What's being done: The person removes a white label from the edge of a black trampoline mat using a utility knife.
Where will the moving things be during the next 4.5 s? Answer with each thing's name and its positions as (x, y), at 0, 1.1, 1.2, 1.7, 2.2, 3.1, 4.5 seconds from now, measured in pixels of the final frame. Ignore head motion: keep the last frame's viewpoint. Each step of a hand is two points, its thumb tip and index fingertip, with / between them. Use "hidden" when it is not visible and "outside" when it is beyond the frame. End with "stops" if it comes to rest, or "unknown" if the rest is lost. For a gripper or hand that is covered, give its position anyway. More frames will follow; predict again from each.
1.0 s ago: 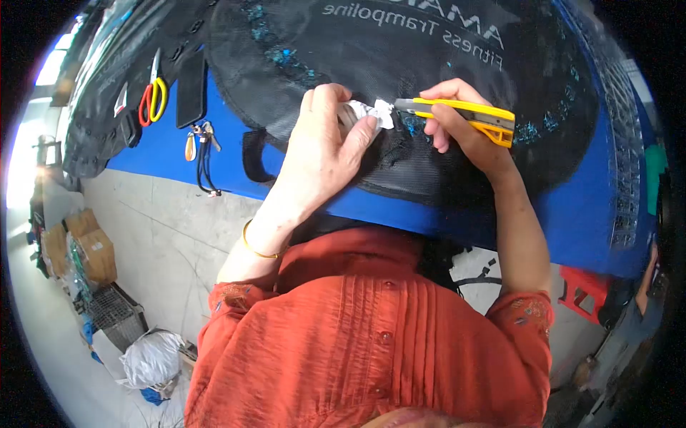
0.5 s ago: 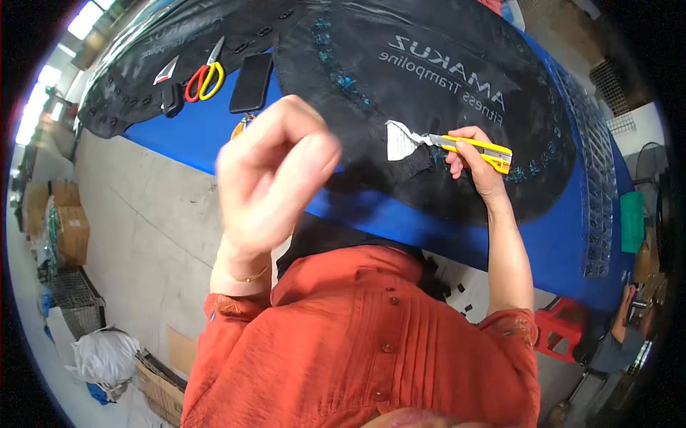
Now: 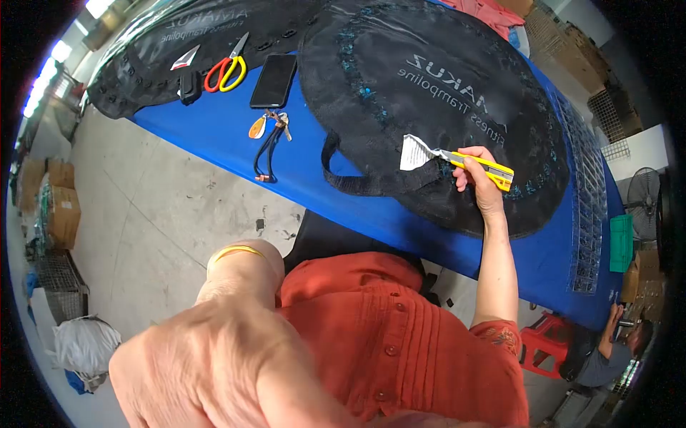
yellow utility knife: (479, 167) (479, 167) (478, 168) (479, 166) (479, 169) (478, 167) (469, 186)
right hand: (467, 156)/(461, 152) (466, 156)/(460, 151) (466, 156)/(460, 152) (466, 157)/(460, 151) (465, 157)/(460, 153) (465, 157)/(459, 152) (450, 172)/(458, 139)

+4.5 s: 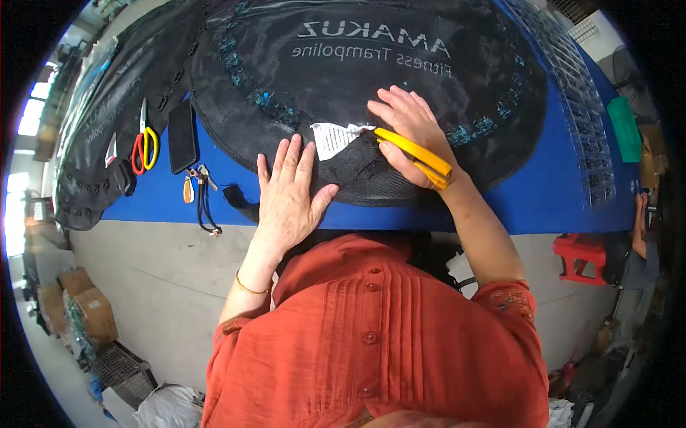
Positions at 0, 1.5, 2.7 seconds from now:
yellow utility knife: (413, 154) (423, 123) (412, 112)
white printed label: (334, 138) (353, 132) (352, 134)
left hand: (331, 187)/(308, 143) (354, 153)/(360, 136) (348, 152)/(348, 141)
right hand: (384, 146)/(375, 106) (396, 120)/(394, 109) (382, 114)/(378, 104)

